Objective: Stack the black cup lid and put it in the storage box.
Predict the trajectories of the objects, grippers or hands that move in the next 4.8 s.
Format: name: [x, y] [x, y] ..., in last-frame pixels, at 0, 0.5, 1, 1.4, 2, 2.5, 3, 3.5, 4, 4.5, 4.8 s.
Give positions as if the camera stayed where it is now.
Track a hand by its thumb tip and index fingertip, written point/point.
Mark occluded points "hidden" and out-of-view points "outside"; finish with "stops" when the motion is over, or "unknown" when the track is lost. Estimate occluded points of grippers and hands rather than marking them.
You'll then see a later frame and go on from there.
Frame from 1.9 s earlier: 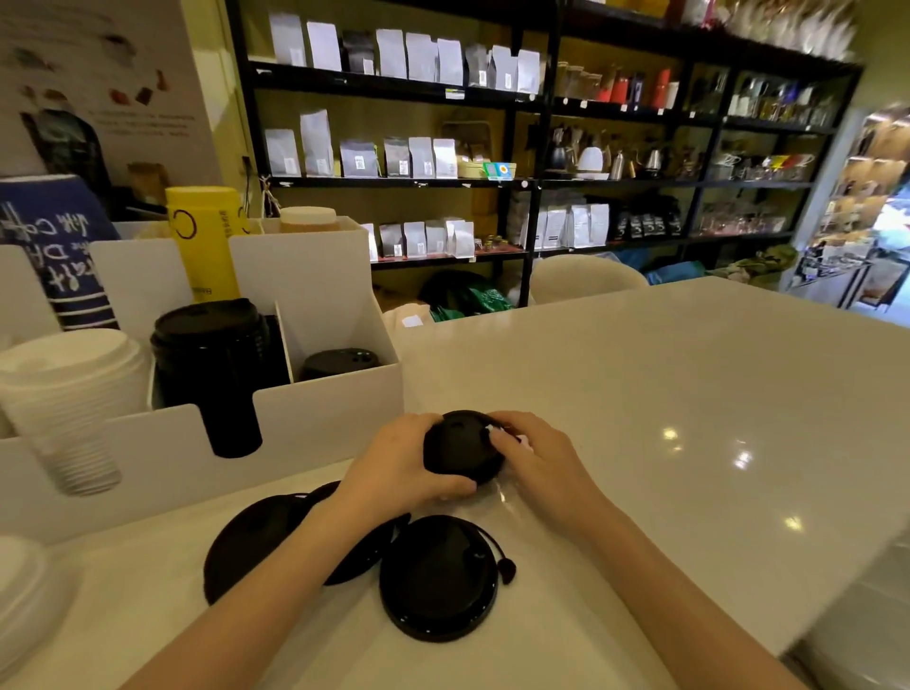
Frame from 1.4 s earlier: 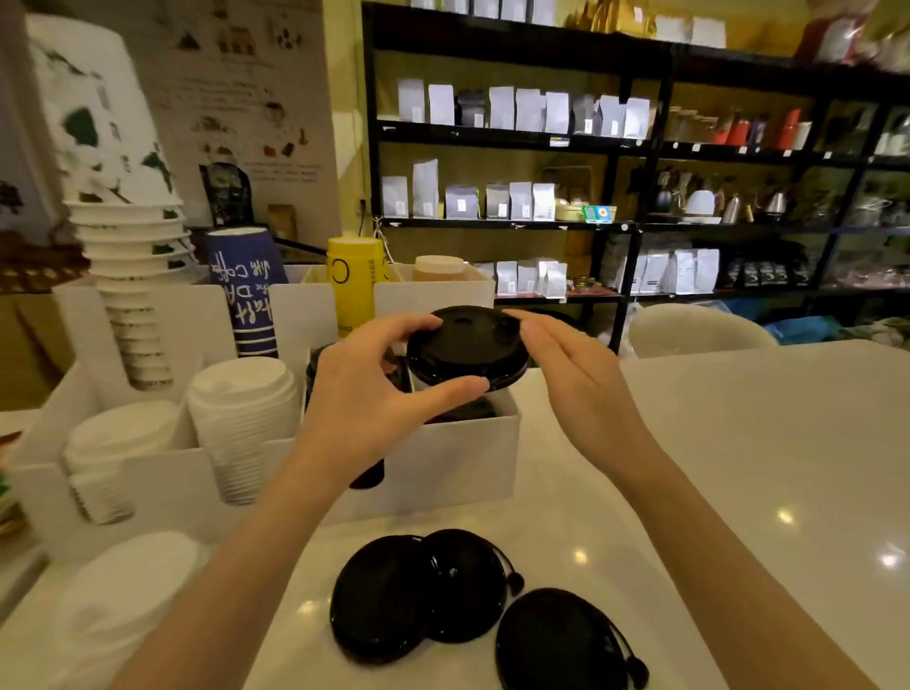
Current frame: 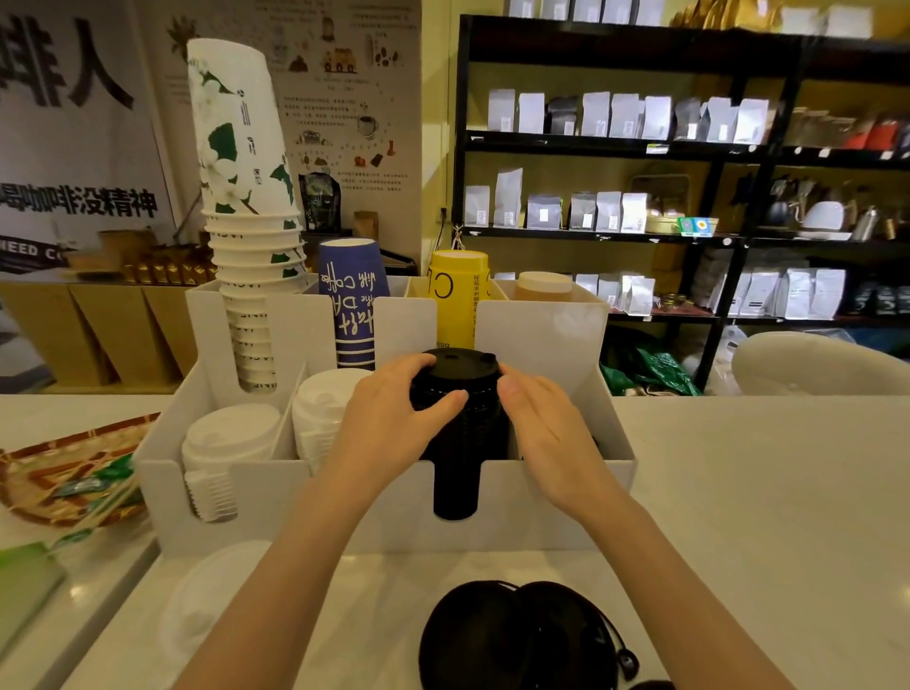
black cup lid: [654, 684] [654, 684] [654, 684] [654, 684] outside outside [569, 442] [458, 351] [457, 367] [464, 374] [464, 371]
left hand: [466, 384]/[440, 337] [473, 394]/[445, 348] [469, 398]/[441, 354] [514, 415]/[479, 348] outside outside/[748, 666] [638, 519]/[589, 400] [484, 370]/[453, 322] [476, 380]/[458, 342] [484, 387]/[459, 343] [481, 390]/[457, 351]
right hand: [503, 375]/[481, 353] [497, 384]/[486, 352] [487, 402]/[496, 340] [599, 575]/[594, 484] outside outside [640, 438]/[626, 420] [530, 340]/[493, 336] [518, 358]/[479, 360] [488, 388]/[484, 354] [488, 396]/[500, 343]

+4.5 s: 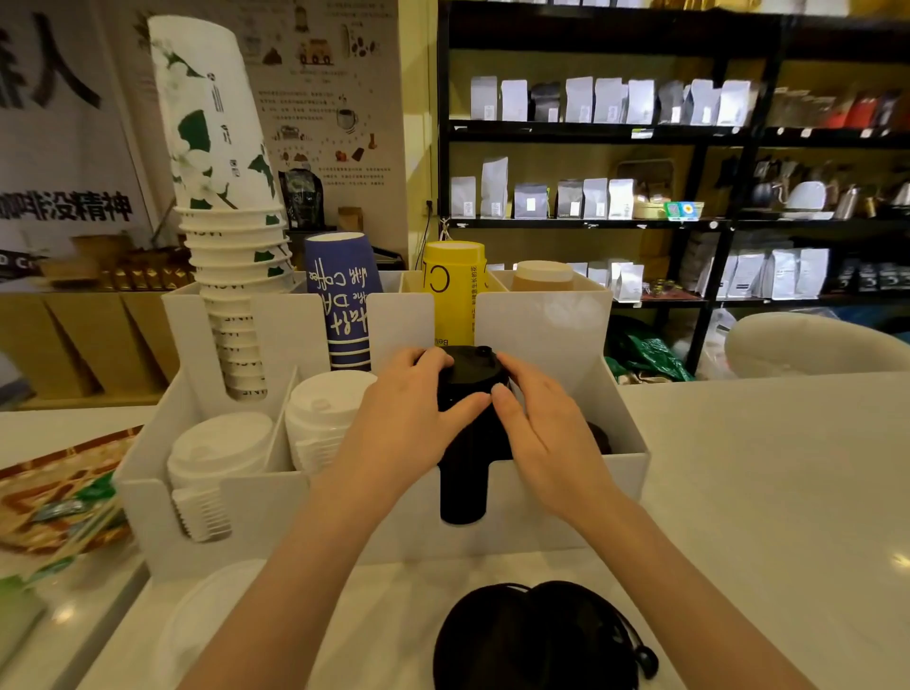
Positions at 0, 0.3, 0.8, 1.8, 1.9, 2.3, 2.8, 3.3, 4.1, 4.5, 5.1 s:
black cup lid: [491, 644] [491, 644] [491, 644] [499, 646] [496, 620] [479, 396] [452, 345] [461, 358] [455, 364] stops
left hand: [489, 383]/[460, 338] [487, 386]/[458, 347] [476, 392]/[442, 336] outside/[506, 587] outside/[506, 564] [533, 442]/[483, 346] [485, 363]/[439, 309] [490, 383]/[459, 327] [475, 386]/[459, 332] [532, 482]/[475, 388] outside/[564, 572]
right hand: [494, 384]/[486, 348] [495, 393]/[503, 336] [542, 590]/[536, 500] [546, 620]/[523, 579] [546, 594]/[519, 568] [543, 364]/[505, 359] [509, 322]/[473, 326] [518, 332]/[487, 340] [570, 466]/[568, 395] [631, 597]/[604, 537] [635, 606]/[627, 645]

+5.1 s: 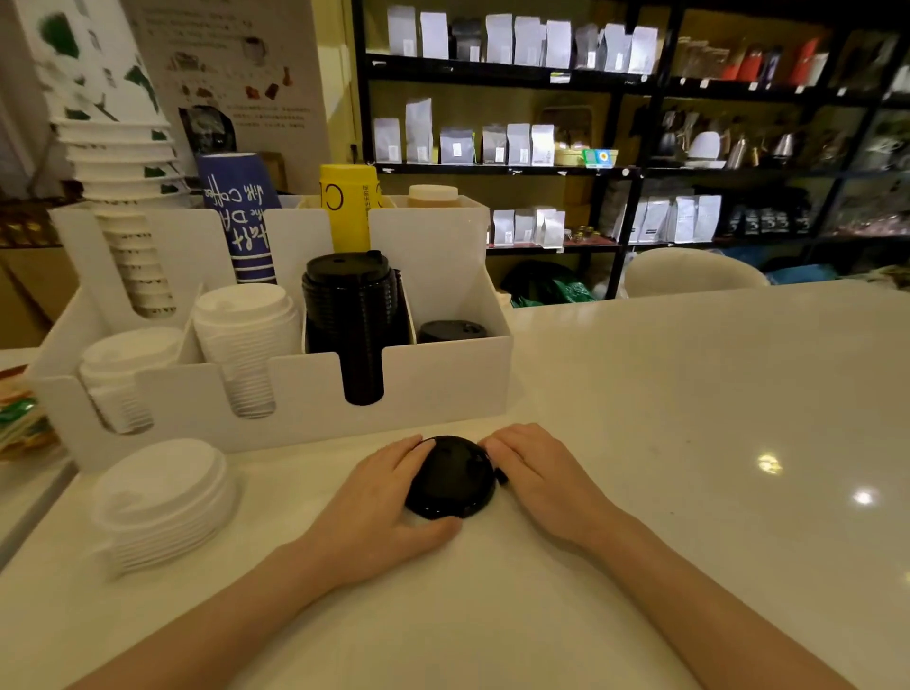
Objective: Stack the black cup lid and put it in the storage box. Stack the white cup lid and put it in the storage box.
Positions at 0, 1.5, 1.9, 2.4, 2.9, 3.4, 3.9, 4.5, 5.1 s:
black cup lid: [451, 478] [353, 264] [359, 268] [350, 267] stops
stack of white cup lids: [164, 501] [164, 501] [164, 501] [164, 501] [164, 501] [175, 503] [122, 411] [135, 316] [142, 338]
left hand: [461, 523]/[441, 426] [375, 278]/[340, 238] [376, 280]/[339, 243] [372, 293]/[317, 230] [188, 414]/[180, 364] [184, 555]/[125, 447] [113, 463]/[49, 354] [125, 336]/[78, 276] [134, 359]/[98, 304]
right hand: [489, 440]/[484, 468] [406, 238]/[367, 245] [395, 246]/[364, 249] [375, 266]/[360, 238] [240, 383]/[233, 338] [181, 538]/[186, 434] [140, 417]/[131, 347] [152, 318]/[134, 262] [155, 335]/[149, 307]

